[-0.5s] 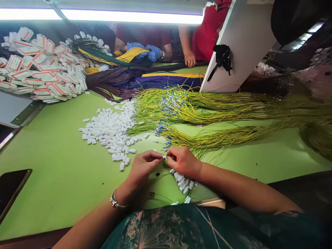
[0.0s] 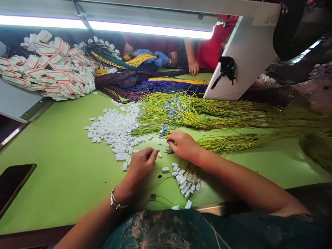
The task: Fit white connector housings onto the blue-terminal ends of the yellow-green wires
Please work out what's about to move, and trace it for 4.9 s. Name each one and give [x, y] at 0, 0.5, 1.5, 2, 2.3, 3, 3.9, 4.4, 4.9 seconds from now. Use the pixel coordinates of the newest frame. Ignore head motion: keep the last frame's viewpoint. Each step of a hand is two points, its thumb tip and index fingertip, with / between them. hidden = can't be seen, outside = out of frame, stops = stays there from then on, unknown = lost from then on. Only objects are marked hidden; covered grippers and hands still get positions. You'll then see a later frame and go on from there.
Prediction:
white connector housing: [159, 155] [159, 155] [163, 155] [166, 156] [166, 148] hidden hidden hidden hidden
white connector housing: hidden hidden hidden hidden hidden hidden [158, 136] [166, 140] [174, 144]
yellow-green wire with blue terminal: [168, 142] [164, 147] [170, 155] [170, 156] [170, 149] hidden hidden hidden hidden
bunch of yellow-green wires with white housings: [186, 182] [186, 182] [186, 182] [186, 182] [186, 182] [186, 177] [183, 172] stops
left hand: [161, 154]/[160, 159] [161, 157]/[159, 155] [163, 157]/[161, 153] [165, 157]/[162, 155] [166, 149]/[163, 147] [175, 165]/[178, 167] [160, 137]/[159, 134] [168, 143]/[166, 138] [175, 146]/[174, 139]
right hand: [169, 143]/[168, 145] [166, 148]/[165, 150] [174, 158]/[174, 160] [173, 158]/[172, 160] [171, 149]/[169, 150] [176, 143]/[172, 136] [177, 140]/[177, 141] [178, 145]/[176, 145] [177, 144]/[177, 146]

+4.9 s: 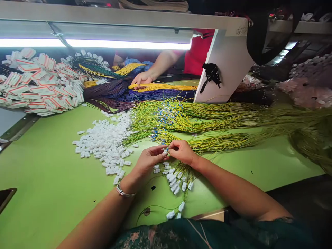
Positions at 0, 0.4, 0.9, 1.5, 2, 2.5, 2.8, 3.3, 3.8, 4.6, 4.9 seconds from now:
white connector housing: hidden hidden hidden hidden hidden hidden hidden hidden [159, 146] [165, 152] [166, 154]
left hand: [166, 154]/[166, 147] [160, 149]/[157, 148] [162, 151]/[161, 147] [166, 153]/[164, 151] [166, 152]/[164, 149] [167, 157]/[167, 154] [171, 173]/[179, 174] [136, 146]/[141, 147] [161, 149]/[161, 144] [166, 150]/[163, 152] [167, 151]/[164, 153]

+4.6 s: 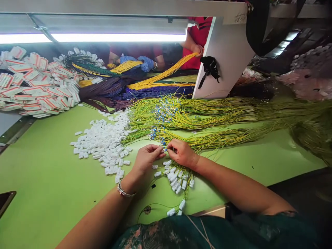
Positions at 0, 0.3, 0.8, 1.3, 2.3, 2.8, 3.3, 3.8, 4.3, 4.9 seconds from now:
white connector housing: hidden hidden [129, 149] [149, 147] [163, 153] [164, 152] [162, 155] hidden hidden hidden
bunch of yellow-green wires with white housings: [178, 178] [178, 178] [178, 178] [178, 178] [178, 178] [178, 178] [178, 178] [182, 183] stops
left hand: [164, 148]/[162, 150] [166, 149]/[163, 151] [128, 149]/[132, 147] [150, 146]/[148, 145] [165, 154]/[163, 151] [164, 154]/[163, 152] [161, 157]/[164, 156] [169, 168]/[176, 171] [128, 158]/[132, 158] [129, 157]/[133, 158]

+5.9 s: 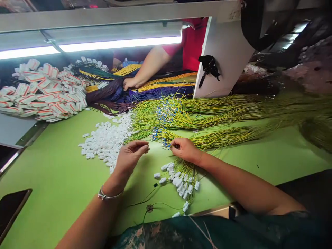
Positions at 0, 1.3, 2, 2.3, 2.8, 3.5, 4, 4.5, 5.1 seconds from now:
white connector housing: [148, 146] [166, 148] [168, 158] [168, 158] [168, 158] [168, 158] [168, 158] hidden hidden
white connector housing: hidden hidden hidden hidden [156, 145] [166, 148] [168, 150] [169, 153] [169, 162]
yellow-green wire with blue terminal: hidden hidden hidden hidden [172, 143] [172, 145] [170, 148] [170, 151] hidden
left hand: [149, 147]/[149, 144] [167, 150]/[165, 147] [156, 157]/[159, 155] [134, 145]/[136, 145] [156, 146]/[154, 142] [166, 150]/[165, 146] [170, 150]/[167, 149] [169, 153]/[167, 154] [128, 155]/[132, 155]

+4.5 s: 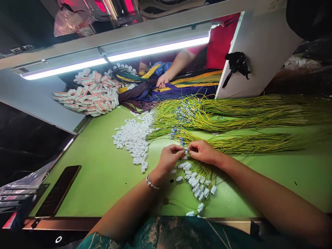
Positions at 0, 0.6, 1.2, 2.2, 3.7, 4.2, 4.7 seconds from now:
white connector housing: [186, 152] [185, 161] hidden hidden hidden hidden hidden
white connector housing: hidden hidden hidden hidden hidden [154, 140] [172, 146]
left hand: [187, 152]/[184, 153] [149, 149]/[152, 149] [181, 146]/[178, 145] [186, 142]/[182, 148] [148, 142]/[150, 141] [156, 141]/[155, 138] [173, 146]/[173, 144]
right hand: [190, 153]/[190, 154] [189, 151]/[189, 151] [190, 150]/[190, 150] [191, 148]/[191, 150] [188, 151]/[187, 153] [183, 151]/[179, 151] [185, 148]/[183, 151]

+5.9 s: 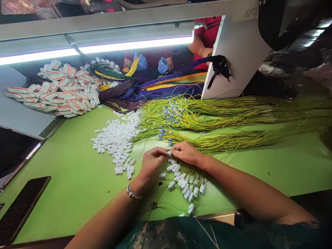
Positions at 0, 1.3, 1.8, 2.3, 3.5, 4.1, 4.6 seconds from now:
white connector housing: hidden [146, 147] [158, 140] [169, 145] [172, 150] hidden hidden
bunch of yellow-green wires with white housings: [186, 182] [186, 182] [186, 182] [186, 182] [186, 182] [193, 190] [190, 185]
left hand: [168, 155]/[167, 156] [144, 149]/[148, 147] [159, 145]/[160, 140] [168, 146]/[167, 143] [174, 152]/[172, 148] [179, 182]/[188, 178] [142, 145]/[144, 144]
right hand: [174, 152]/[175, 157] [175, 152]/[173, 153] [177, 152]/[175, 152] [178, 149]/[178, 151] [178, 153]/[178, 153] [175, 150]/[175, 152] [177, 151]/[175, 152]

